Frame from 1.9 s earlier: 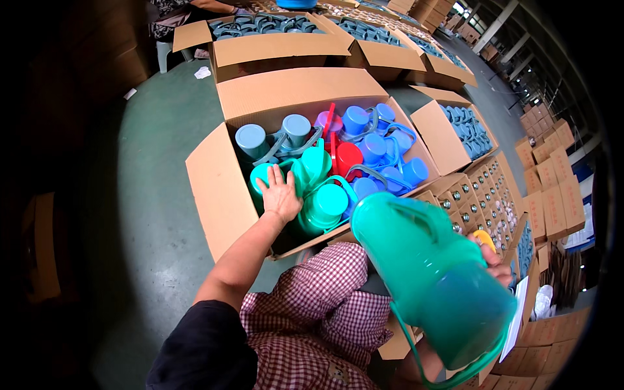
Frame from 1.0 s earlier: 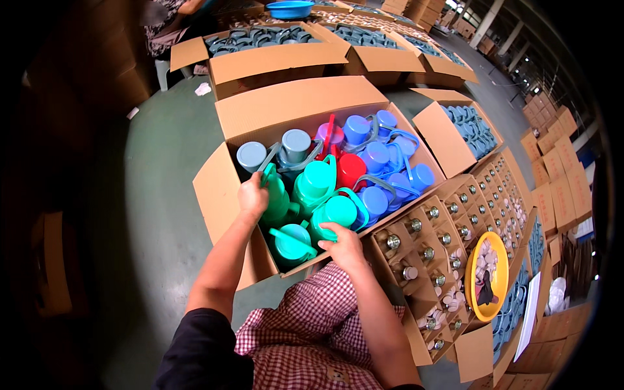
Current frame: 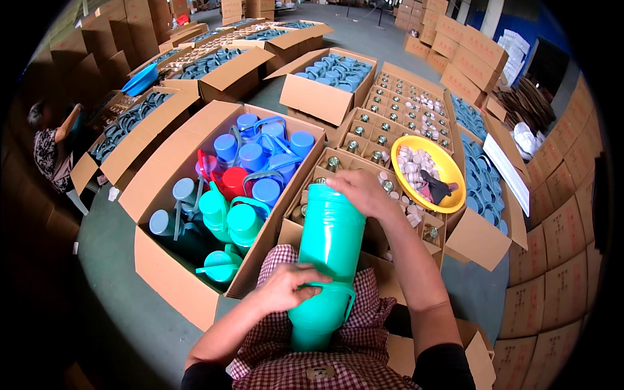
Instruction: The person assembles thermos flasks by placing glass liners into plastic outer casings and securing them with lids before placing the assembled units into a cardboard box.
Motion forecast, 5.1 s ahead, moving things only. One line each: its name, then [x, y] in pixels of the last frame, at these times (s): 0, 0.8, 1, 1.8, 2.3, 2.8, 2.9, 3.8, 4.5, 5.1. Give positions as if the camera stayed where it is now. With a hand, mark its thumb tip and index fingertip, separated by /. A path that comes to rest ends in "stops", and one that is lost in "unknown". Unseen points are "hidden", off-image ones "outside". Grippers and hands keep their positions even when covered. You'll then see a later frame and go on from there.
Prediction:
green thermos casing: [329, 258] [319, 241] [312, 239] [312, 239] [312, 239] [312, 239] [312, 239] [312, 239] [312, 239] [346, 261]
green round lid with black centre: [335, 191] [331, 184] [331, 181] [335, 164] [334, 162] [332, 147] [324, 145] [284, 140] [301, 134] [362, 169]
silvery glass liner: [355, 199] [355, 199] [355, 199] [355, 199] [349, 197] [346, 198] [345, 197] [363, 132] [361, 199] [364, 196]
left hand: [315, 293]/[323, 282] [274, 168]/[291, 144] [267, 183]/[301, 159] [322, 188]/[326, 168] [322, 186]/[327, 167] [317, 146]/[317, 143] [306, 137]/[307, 136] [337, 131]/[347, 130] [272, 132]/[272, 126] [345, 180]/[353, 166]
right hand: [332, 183]/[336, 191] [384, 185]/[341, 155] [367, 198]/[361, 195] [380, 203]/[382, 190] [343, 204]/[351, 191] [341, 209]/[343, 192] [343, 210]/[344, 188] [427, 99]/[418, 81] [357, 203]/[355, 195] [406, 176]/[385, 166]

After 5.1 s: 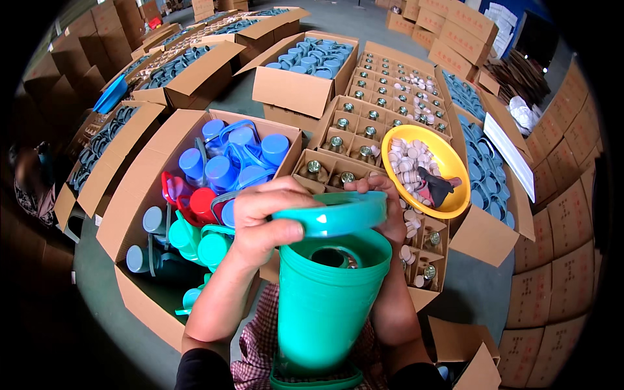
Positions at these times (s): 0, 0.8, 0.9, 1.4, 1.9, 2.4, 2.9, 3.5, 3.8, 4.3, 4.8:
green thermos casing: [327, 307] [321, 306] [320, 307] [317, 315] [327, 308] [324, 316] [321, 317] [320, 324] [326, 328] [321, 333] [320, 326]
green round lid with black centre: [331, 213] [330, 245] [330, 245] [327, 245] [337, 243] [362, 250] [333, 262] [367, 260] [379, 261] [375, 254] [374, 254]
left hand: [303, 242]/[318, 210] [295, 326]/[309, 243] [301, 328]/[312, 244] [329, 293]/[315, 253] [316, 260]/[316, 245] [367, 263]/[357, 247] [347, 264]/[351, 252] [369, 279]/[362, 263] [374, 274]/[360, 261] stops
right hand: [397, 206]/[369, 190] [402, 260]/[368, 239] [403, 268]/[369, 242] [384, 242]/[367, 245] [414, 234]/[361, 202] [404, 203]/[342, 185] [366, 201]/[342, 223] [377, 216]/[356, 233] [377, 198]/[346, 211] [399, 202]/[363, 234] [383, 209]/[366, 225]

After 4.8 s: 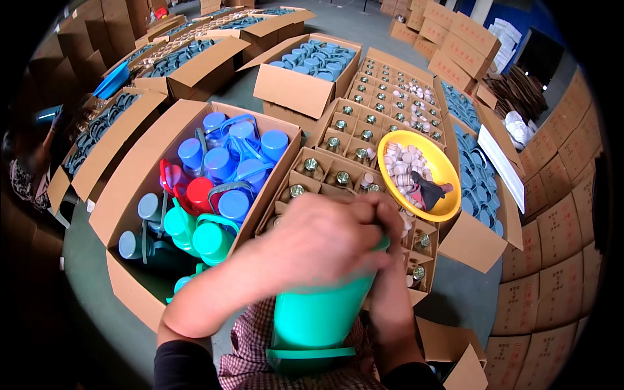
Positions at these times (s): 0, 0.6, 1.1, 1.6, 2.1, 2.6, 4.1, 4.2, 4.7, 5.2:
green thermos casing: [317, 314] [332, 324] [306, 301] [216, 272] [168, 240] [161, 266] stops
green round lid with black centre: [372, 244] [357, 271] [312, 212] [155, 244] [160, 284] hidden hidden hidden hidden hidden
blue thermos casing: [146, 250] [146, 250] [146, 250] [146, 250] [146, 250] [146, 250] [101, 238] [106, 251] [285, 285] [303, 299]
grey-blue round lid with black centre: hidden hidden hidden hidden hidden hidden hidden [123, 200] [299, 208] [319, 224]
left hand: [374, 259]/[360, 245] [311, 243]/[328, 242] [264, 291]/[279, 297] [217, 275]/[231, 258] [202, 257]/[206, 247] [207, 259]/[211, 246] [76, 251]/[63, 249] [93, 299]/[72, 290] [289, 356]/[287, 346] [317, 317]/[319, 307]
right hand: [383, 202]/[365, 217] [415, 255]/[391, 264] [405, 279]/[390, 259] [294, 271]/[281, 246] [151, 255]/[140, 240] [182, 305]/[171, 299] [218, 289]/[211, 288] [230, 259]/[219, 257] [346, 199]/[318, 193] [314, 215]/[323, 216]

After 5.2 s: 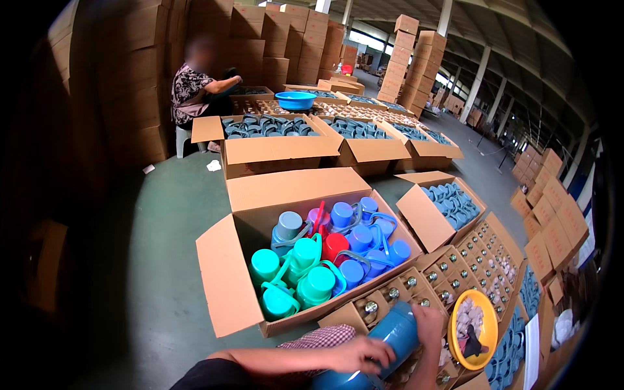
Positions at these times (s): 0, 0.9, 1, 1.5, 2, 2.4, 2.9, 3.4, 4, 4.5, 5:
blue thermos casing: [380, 349] [389, 308] [384, 319] [399, 306] stops
grey-blue round lid with black centre: [409, 314] [416, 292] [418, 287] [401, 276] [396, 274] [395, 273] [398, 276] [403, 280] [420, 284] stops
left hand: [380, 365]/[385, 359] [390, 267]/[418, 262] [408, 284]/[420, 269] [396, 278]/[394, 263] [392, 274]/[389, 261] [391, 274]/[387, 260] [394, 276]/[390, 262] [398, 281]/[397, 267] [415, 287]/[414, 275] stops
right hand: [413, 306]/[413, 312] [452, 295]/[423, 274] [429, 291]/[405, 282] [406, 334]/[410, 332] [420, 362]/[426, 353] [425, 365]/[428, 360] [429, 374]/[435, 368] [436, 356]/[440, 361] [449, 356]/[456, 352] [425, 344]/[432, 339] [413, 336]/[422, 332]

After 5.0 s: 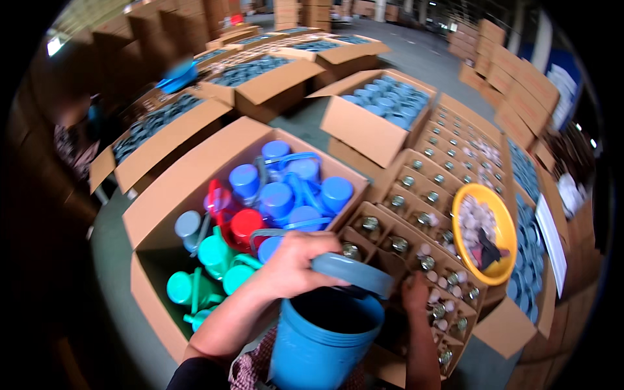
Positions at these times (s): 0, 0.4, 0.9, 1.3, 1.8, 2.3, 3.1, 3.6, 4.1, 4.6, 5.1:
blue thermos casing: [322, 343] [322, 343] [322, 343] [322, 343] [322, 343] [322, 343] [322, 343] outside outside outside outside
grey-blue round lid with black centre: [352, 275] [347, 272] [354, 266] [366, 264] [338, 243] [286, 203] [307, 223] [362, 328] [367, 361] [347, 340] [344, 342]
silvery glass liner: hidden [406, 295] [408, 292] [406, 292] [416, 288] [373, 265] [347, 379] hidden hidden hidden hidden
small pale cork stopper: hidden hidden hidden hidden [429, 278] [337, 334] hidden hidden hidden hidden hidden
left hand: [346, 284]/[336, 267] [336, 278]/[328, 261] [347, 271]/[339, 257] [359, 260]/[350, 255] [337, 256]/[345, 249] [332, 200]/[376, 197] [256, 211]/[282, 197] [330, 378]/[351, 330] outside/[362, 368] [334, 375]/[325, 351] outside/[325, 349]
right hand: [404, 285]/[413, 277] [403, 293]/[411, 286] [404, 293]/[409, 284] [396, 296]/[411, 279] [423, 286]/[437, 260] [391, 326]/[396, 286] [394, 371]/[367, 336] [444, 317]/[414, 317] outside/[416, 352] [393, 347]/[380, 340] [419, 325]/[372, 318]

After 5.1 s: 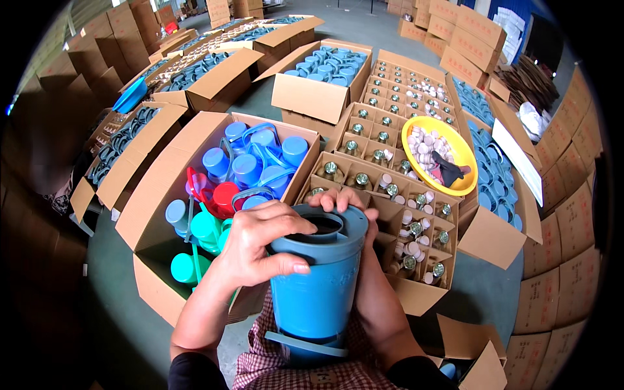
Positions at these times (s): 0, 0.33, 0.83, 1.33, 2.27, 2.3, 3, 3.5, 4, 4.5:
blue thermos casing: [314, 292] [317, 296] [330, 309] [332, 317] [328, 308] [327, 308] [320, 290] [326, 292] [335, 286] [327, 283]
grey-blue round lid with black centre: [320, 230] [319, 223] [342, 241] [344, 248] [331, 236] [328, 236] [324, 224] [330, 228] [315, 224] [303, 220]
left hand: [311, 271]/[304, 232] [298, 232]/[302, 223] [316, 269]/[325, 236] [318, 286]/[328, 246] [330, 287]/[325, 242] [328, 285]/[324, 242] [325, 250]/[312, 233] [339, 250]/[337, 235] [361, 243]/[350, 232] [366, 237]/[353, 224]
right hand: [379, 209]/[340, 215] [373, 198]/[346, 210] [403, 237]/[374, 230] [412, 246]/[384, 240] [363, 246]/[368, 236] [357, 241]/[364, 234] [373, 191]/[335, 187] [376, 201]/[320, 190] [394, 192]/[346, 205] [381, 191]/[346, 204]

